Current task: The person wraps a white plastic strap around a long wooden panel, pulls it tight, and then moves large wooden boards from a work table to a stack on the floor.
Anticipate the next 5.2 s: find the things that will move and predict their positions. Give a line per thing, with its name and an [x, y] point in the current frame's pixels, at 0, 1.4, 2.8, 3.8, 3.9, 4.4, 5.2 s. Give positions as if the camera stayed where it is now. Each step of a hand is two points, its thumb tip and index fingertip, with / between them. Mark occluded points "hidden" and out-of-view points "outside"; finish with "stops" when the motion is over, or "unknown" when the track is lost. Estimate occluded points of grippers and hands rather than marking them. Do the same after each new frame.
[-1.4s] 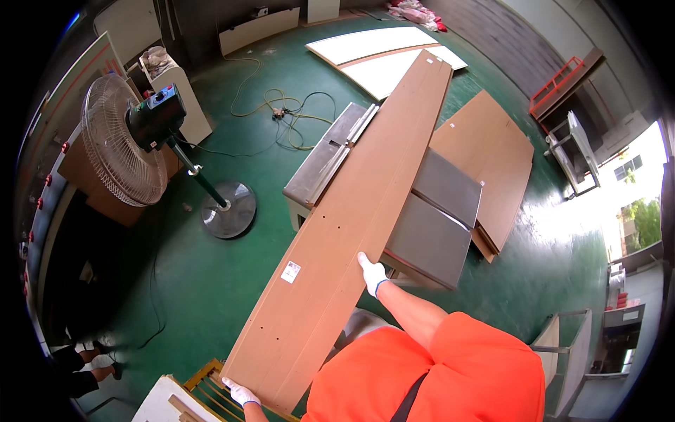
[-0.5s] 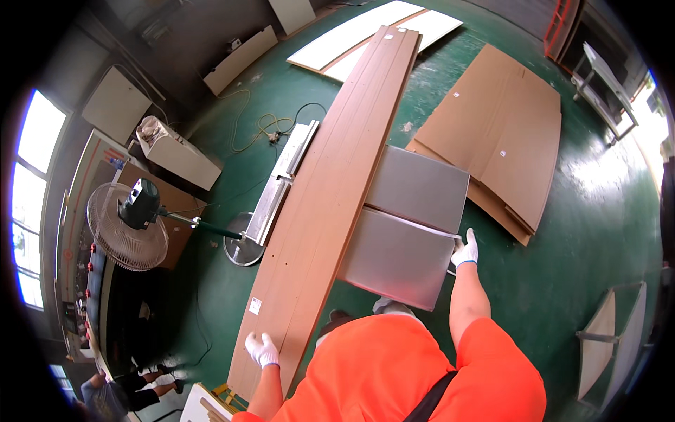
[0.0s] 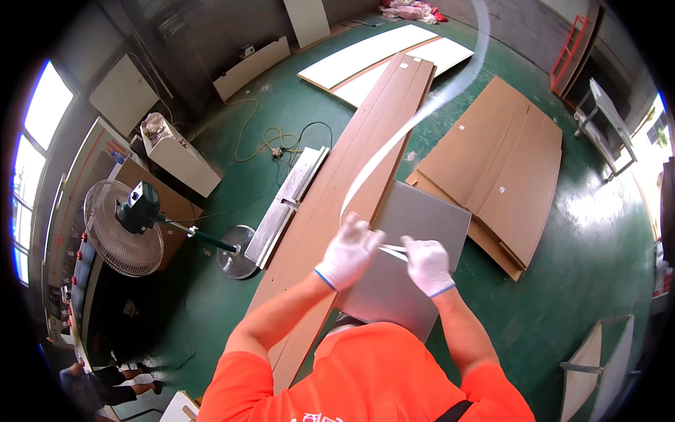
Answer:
white plastic strap: [364, 177] [398, 221] [396, 238] [419, 246] [423, 232] [404, 301] [404, 198]
left hand: [369, 250]/[379, 237] [296, 207]/[298, 202] [290, 203]/[290, 206] [325, 220]/[331, 223] [326, 220]/[332, 222] [317, 228]/[317, 230] [327, 229]/[324, 229]
right hand: [412, 251]/[408, 243] [481, 252]/[484, 243] [467, 264]/[471, 257] [471, 284]/[474, 271] [477, 276]/[479, 263] [412, 192]/[409, 192] [390, 208]/[385, 211]

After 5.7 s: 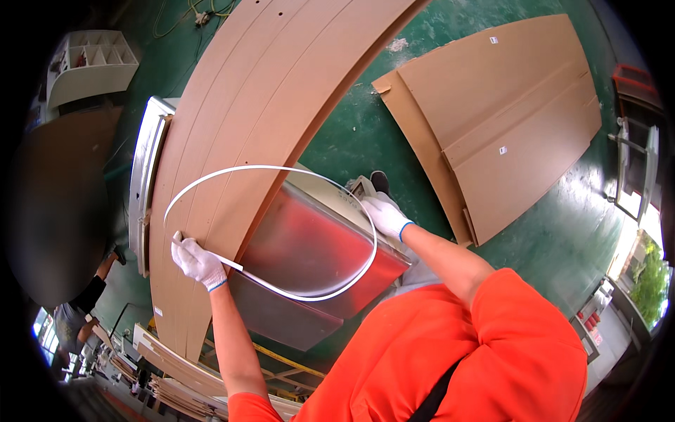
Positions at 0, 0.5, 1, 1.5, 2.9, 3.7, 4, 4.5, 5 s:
white plastic strap: [337, 186] [263, 213] [247, 227] [328, 131] [272, 219] [277, 218] stops
left hand: [186, 240]/[183, 235] [221, 251]/[201, 251] [304, 325]/[294, 321] [253, 303]/[225, 304] [211, 273]/[185, 272] stops
right hand: [365, 201]/[364, 204] [307, 232]/[305, 225] [279, 241]/[289, 246] [348, 165]/[354, 155] [326, 109]/[320, 112] unknown

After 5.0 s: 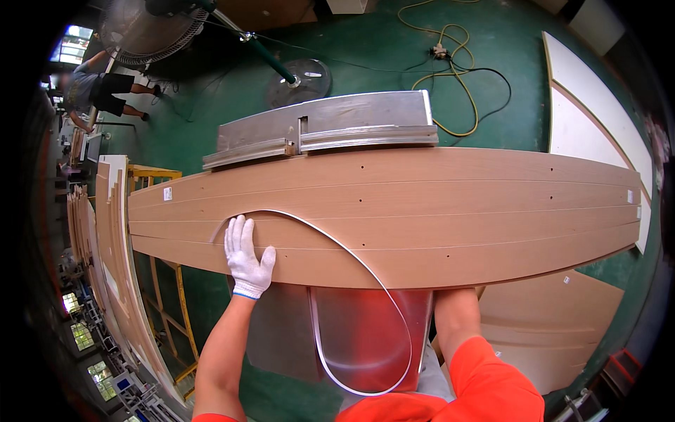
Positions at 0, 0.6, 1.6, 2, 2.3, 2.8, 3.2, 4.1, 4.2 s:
white plastic strap: [383, 288] [383, 288] [403, 282] [309, 366] [295, 385] [289, 382] [269, 367] [261, 341] [263, 344]

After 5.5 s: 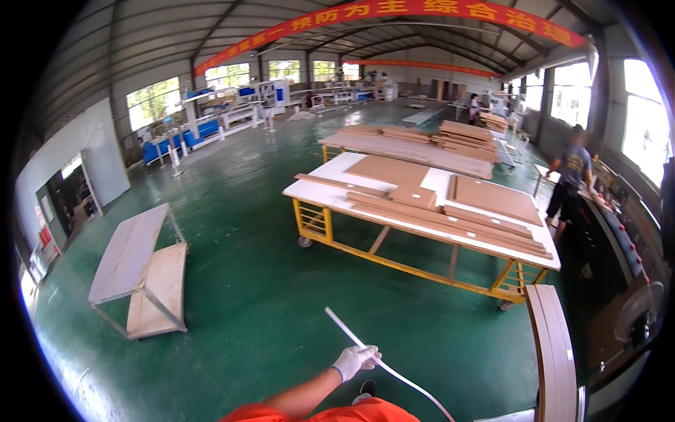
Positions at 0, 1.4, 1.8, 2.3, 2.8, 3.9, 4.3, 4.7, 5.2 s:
white plastic strap: [417, 387] [416, 391] [417, 388] [430, 406] [447, 395] [520, 382] [524, 390] [529, 403] [524, 412]
left hand: [371, 348]/[376, 349] [393, 368]/[397, 366] [376, 343]/[380, 341] [397, 356]/[401, 355] [429, 346]/[434, 346] [545, 356]/[538, 362] [571, 343]/[566, 348] [536, 396]/[528, 401] [546, 397]/[539, 402]
right hand: outside outside outside outside outside [514, 392]/[506, 395] [509, 399]/[501, 400] [523, 403]/[515, 403] [515, 418]/[505, 421]

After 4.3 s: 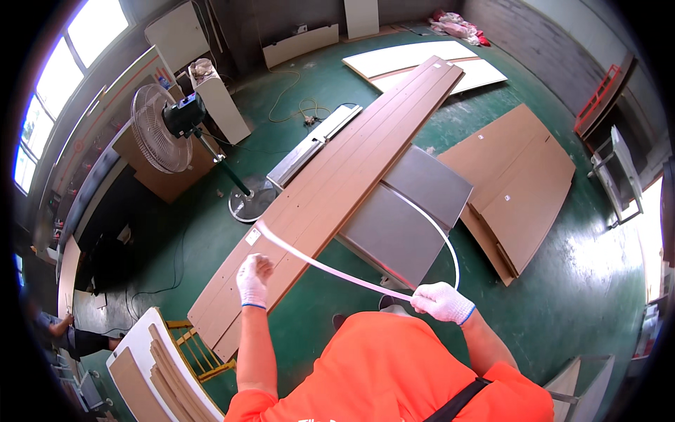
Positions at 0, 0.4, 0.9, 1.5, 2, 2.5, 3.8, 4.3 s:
white plastic strap: [380, 289] [388, 267] [404, 266] [407, 257] [434, 246] [414, 209] [386, 150] [397, 162]
left hand: [254, 255]/[264, 258] [375, 266]/[382, 270] [366, 249]/[372, 252] [346, 266]/[330, 257] [374, 227]/[375, 220] [296, 187]/[297, 183] [302, 127]/[303, 126] [317, 147]/[318, 150]
right hand: [414, 300]/[416, 304] [397, 277]/[400, 283] [420, 269]/[426, 275] [426, 258]/[431, 267] [458, 269]/[459, 273] [465, 222]/[468, 217] [476, 197]/[479, 195] [475, 205]/[478, 203]

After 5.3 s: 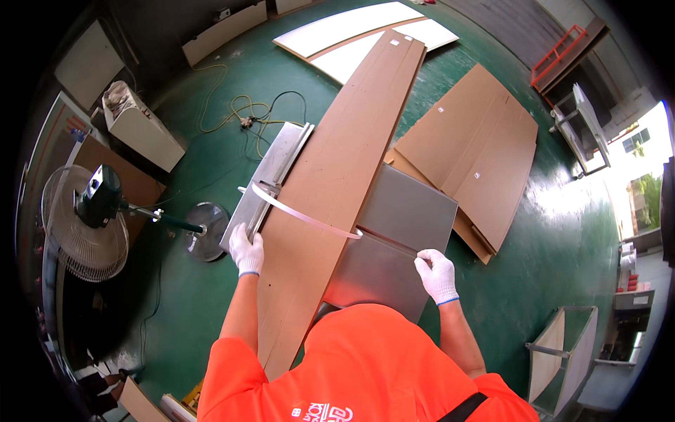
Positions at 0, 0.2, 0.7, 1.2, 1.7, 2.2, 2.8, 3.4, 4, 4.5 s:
bundle of long wooden panels: [322, 198] [322, 198] [308, 228] [310, 227] [302, 233] [293, 251] [300, 233] [305, 225] [312, 217] [318, 224]
white plastic strap: [314, 223] [314, 223] [314, 223] [314, 223] [314, 223] [314, 223] [314, 223] [463, 273] hidden hidden
left hand: [256, 235]/[242, 225] [243, 298]/[223, 293] [239, 393]/[234, 406] [213, 398]/[225, 387] [211, 390]/[226, 387] [209, 404]/[223, 398] [210, 411]/[222, 409] [208, 410]/[222, 406] [209, 391]/[215, 395] [254, 344]/[247, 340]
right hand: [419, 260]/[421, 256] [409, 266]/[410, 261] [366, 317]/[366, 312] [318, 329]/[320, 328] [297, 325]/[304, 321] [296, 329]/[303, 328] [364, 253]/[369, 235] [458, 278]/[458, 279] [433, 285]/[432, 293] [456, 236]/[456, 232]

